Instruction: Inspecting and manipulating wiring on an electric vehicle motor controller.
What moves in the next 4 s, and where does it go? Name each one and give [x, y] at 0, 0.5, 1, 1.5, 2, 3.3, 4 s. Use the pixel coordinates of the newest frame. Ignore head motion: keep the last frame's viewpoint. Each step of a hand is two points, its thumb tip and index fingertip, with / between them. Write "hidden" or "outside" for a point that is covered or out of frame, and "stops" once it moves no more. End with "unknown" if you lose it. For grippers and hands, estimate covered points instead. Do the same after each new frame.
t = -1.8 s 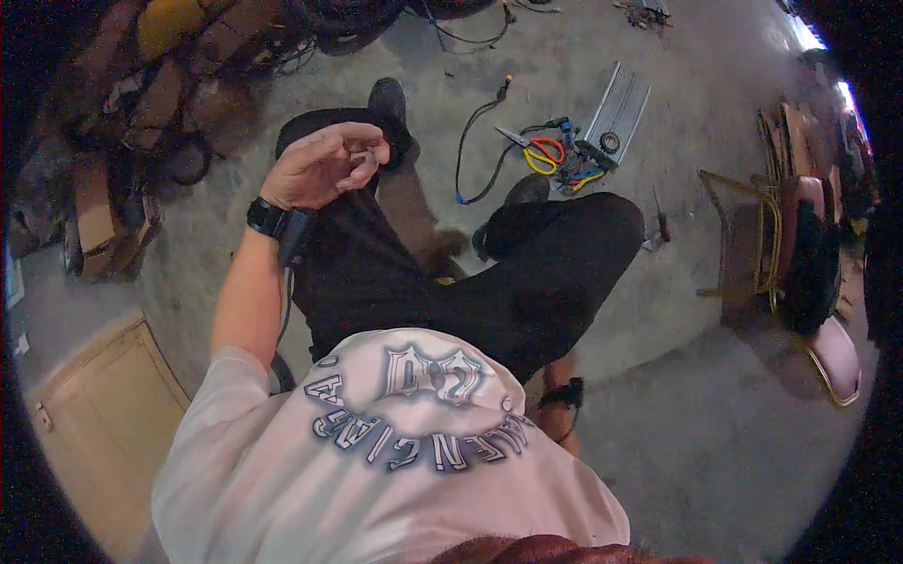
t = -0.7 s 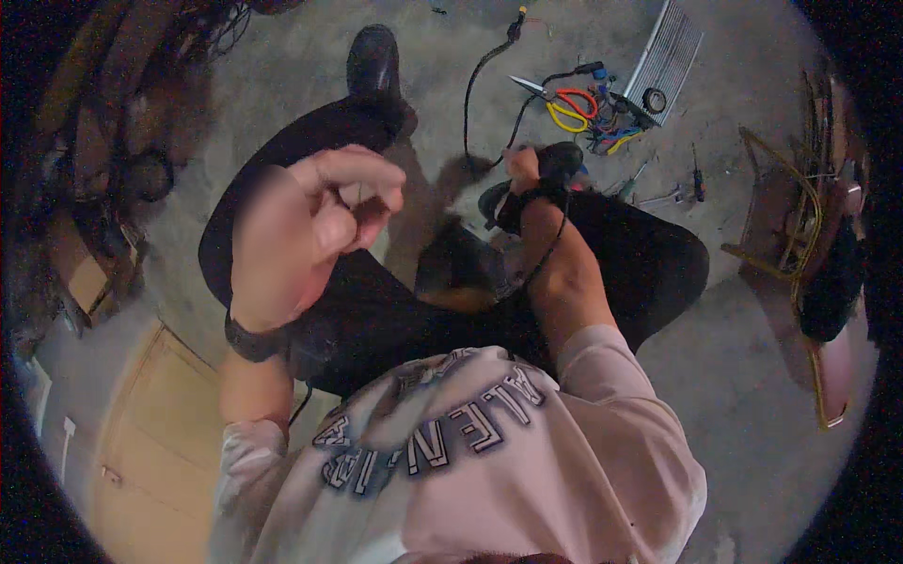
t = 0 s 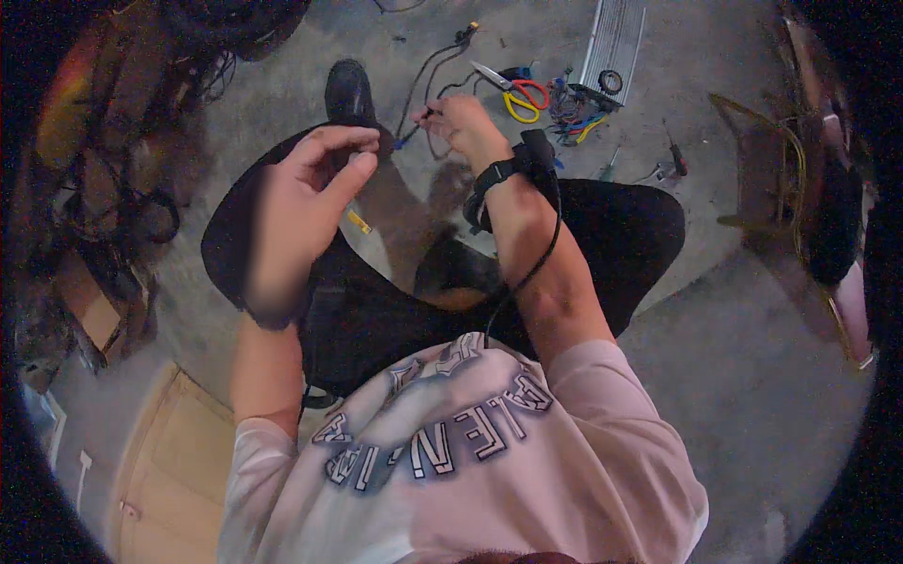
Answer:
black cable with blue connectors: [406, 138] [376, 129] [371, 228] [388, 264] [388, 303] [434, 275] [466, 222]
left hand: [368, 163]/[371, 133] [393, 128]/[398, 112] [378, 141]/[391, 147] [380, 160]/[392, 148] [384, 167]/[397, 144] [427, 234]/[423, 227] [397, 197]/[405, 193]
right hand: [417, 109]/[418, 110] [444, 62]/[428, 66] [485, 56]/[463, 61] [495, 64]/[474, 67] [495, 64]/[472, 71] [488, 56]/[479, 62] [610, 33]/[595, 18]

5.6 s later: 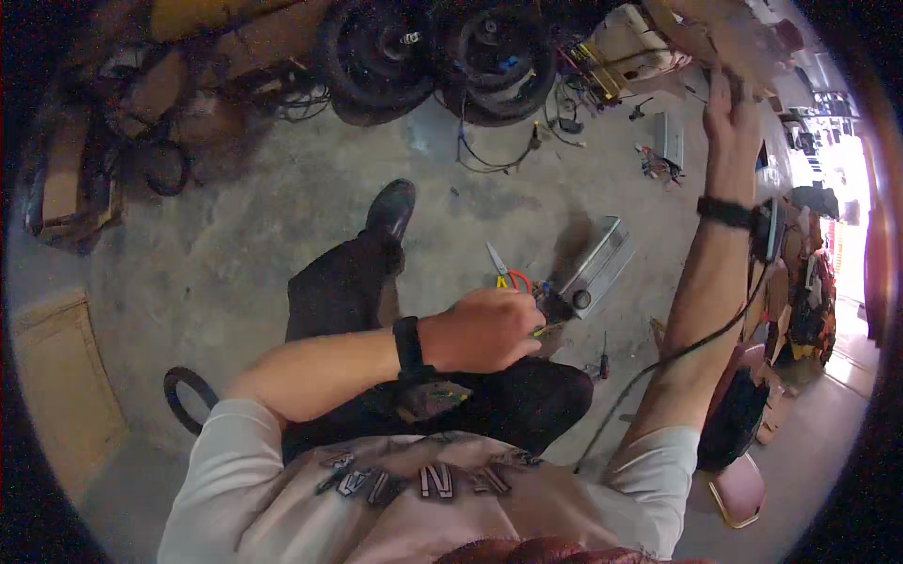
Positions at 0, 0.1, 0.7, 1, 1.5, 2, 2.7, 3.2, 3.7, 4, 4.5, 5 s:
left hand: [531, 353]/[532, 332] [535, 345]/[536, 323] [514, 339]/[510, 319] [510, 338]/[506, 315] [496, 307]/[495, 284] [482, 296]/[482, 275] [457, 296]/[453, 281] [447, 297]/[443, 283] [418, 344]/[413, 332] [416, 338]/[411, 329] [427, 329]/[422, 325] [428, 340]/[421, 333]
right hand: [748, 89]/[733, 69] [737, 63]/[722, 46] [621, 120]/[616, 112] [638, 277]/[632, 271] [499, 424]/[498, 424] [447, 432]/[448, 430] [440, 447]/[442, 442] [447, 446]/[450, 444] [446, 443]/[448, 442] [446, 441]/[445, 444] [446, 444]/[446, 445] [437, 446]/[439, 445]

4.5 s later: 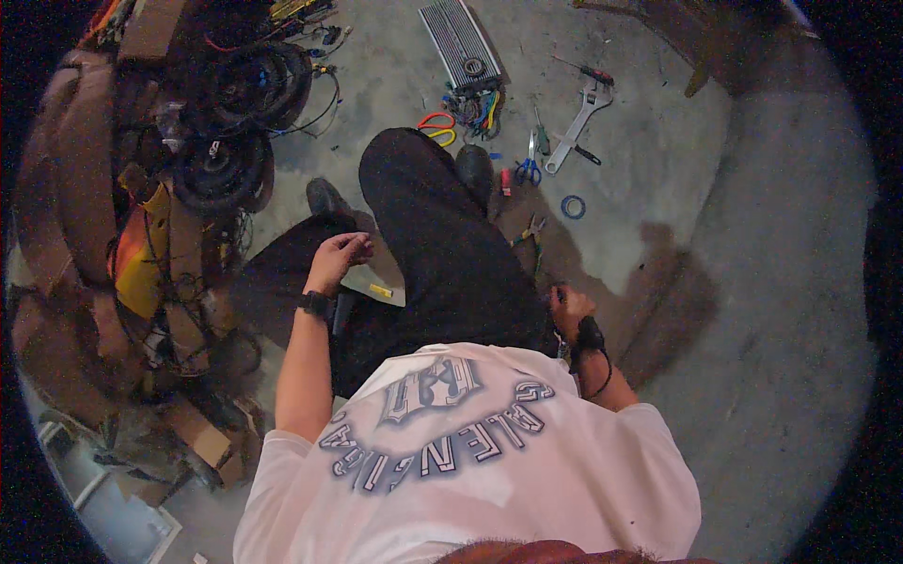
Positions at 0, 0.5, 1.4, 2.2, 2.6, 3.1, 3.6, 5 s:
left hand: [363, 235]/[369, 237] [375, 239]/[378, 241] stops

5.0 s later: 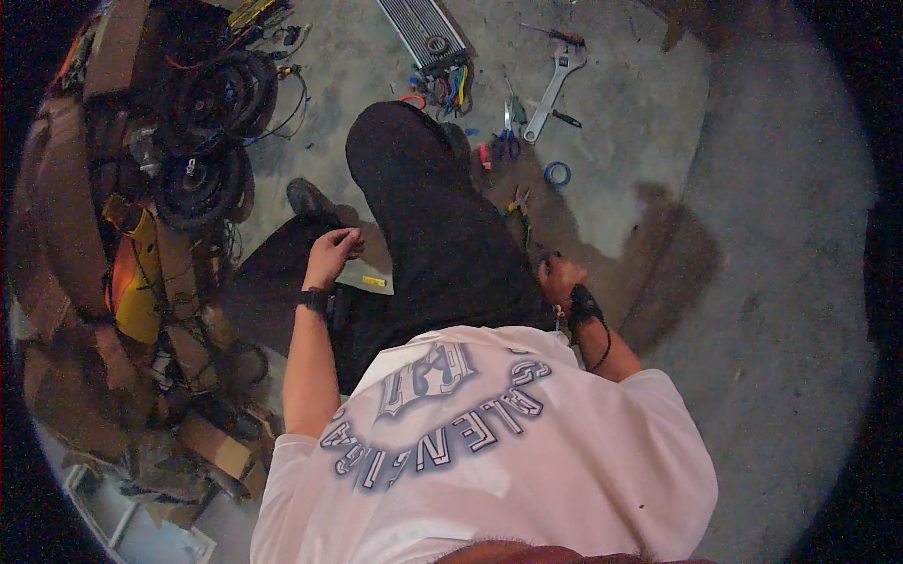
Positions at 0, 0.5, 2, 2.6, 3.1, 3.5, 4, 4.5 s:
black tape roll: [436, 45] [436, 45] [436, 45] [436, 45] [436, 45] [436, 45] [437, 48] [492, 89]
black computer mouse: [550, 262] [551, 262] hidden [555, 293] [556, 288] [555, 281] [563, 286] [557, 300]
left hand: [356, 231]/[359, 233] [355, 229]/[360, 233] [327, 116]/[335, 116] [361, 102]/[366, 109] [398, 74]/[393, 68] [424, 57]/[412, 28] [434, 60]/[434, 36] [482, 95]/[497, 80]
right hand: [542, 265]/[549, 264] [541, 265]/[549, 267] [553, 292]/[560, 299] [547, 287]/[554, 292] [549, 283]/[556, 286] [546, 276]/[553, 279] [556, 278]/[561, 282] [554, 294]/[561, 295]

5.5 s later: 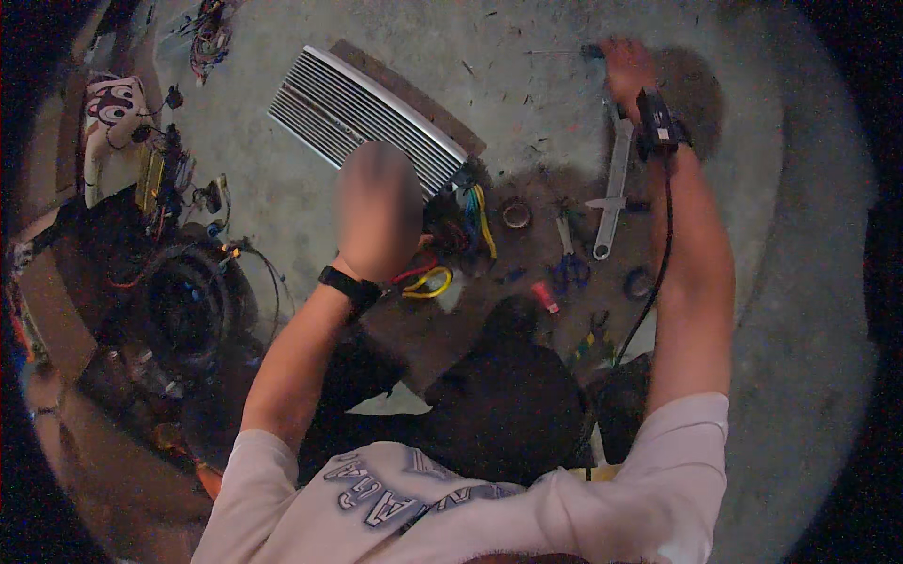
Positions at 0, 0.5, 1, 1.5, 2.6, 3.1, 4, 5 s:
finned aluminium motor controller with wires: [370, 118] [370, 118] [374, 131] [377, 140] [398, 189] [432, 254] [421, 278] [404, 271]
red and black screwdriver: [591, 52] [569, 48] [474, 143] [487, 137] [511, 157] [565, 240] [550, 335] [562, 368]
left hand: [423, 236]/[405, 155] [422, 226]/[361, 163] [398, 167]/[400, 187] [407, 165]/[405, 185] [379, 187]/[392, 230] [358, 246]/[392, 254] [395, 295]/[400, 265] [330, 264]/[328, 218]
right hand: [622, 63]/[610, 42] [569, 68]/[575, 48] [478, 157]/[487, 139] [486, 151]/[488, 134] [518, 130]/[520, 129] [567, 175]/[563, 171] [590, 245]/[576, 233] [599, 251]/[582, 227]

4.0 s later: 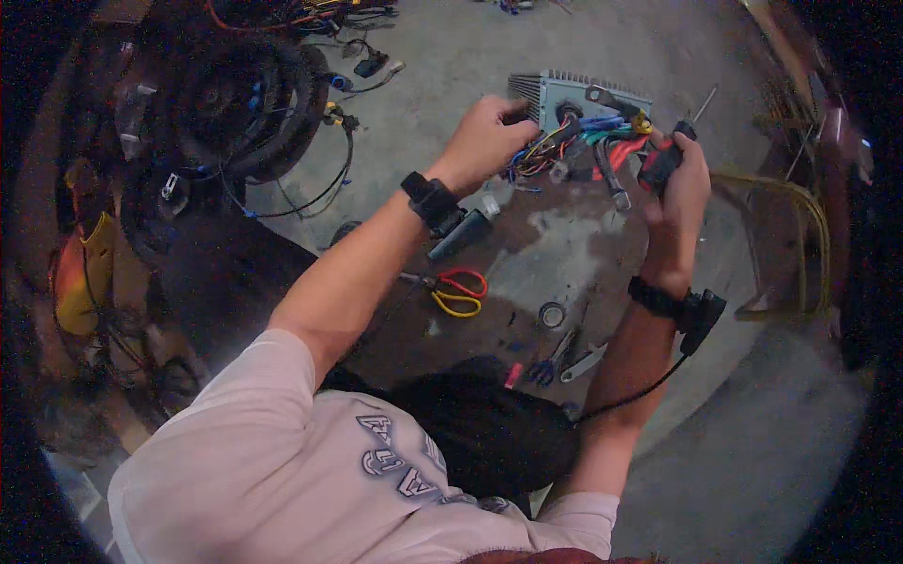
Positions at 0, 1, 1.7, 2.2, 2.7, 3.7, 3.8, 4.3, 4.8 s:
finned aluminium motor controller with wires: [578, 110] [584, 79] [580, 73] [557, 74] [525, 52] [537, 71] [530, 65] [592, 83] [598, 92]
red and black screwdriver: [679, 138] [702, 116] [691, 119] [681, 129] [593, 227] [590, 263] [590, 263] [590, 263] hidden
left hand: [535, 128]/[532, 123] [517, 68]/[515, 55] [526, 103]/[541, 25] [517, 84]/[518, 40] [491, 60]/[490, 27] [489, 51]/[495, 30] [497, 45]/[505, 26] [545, 94]/[559, 35] [532, 107]/[564, 44]
right hand: [678, 132]/[666, 131] [694, 111]/[681, 108] [675, 116]/[667, 105] [666, 136]/[661, 126] [581, 243]/[594, 236] [642, 242]/[647, 241] [642, 244]/[649, 243] [658, 188]/[663, 186] [617, 155]/[632, 144]

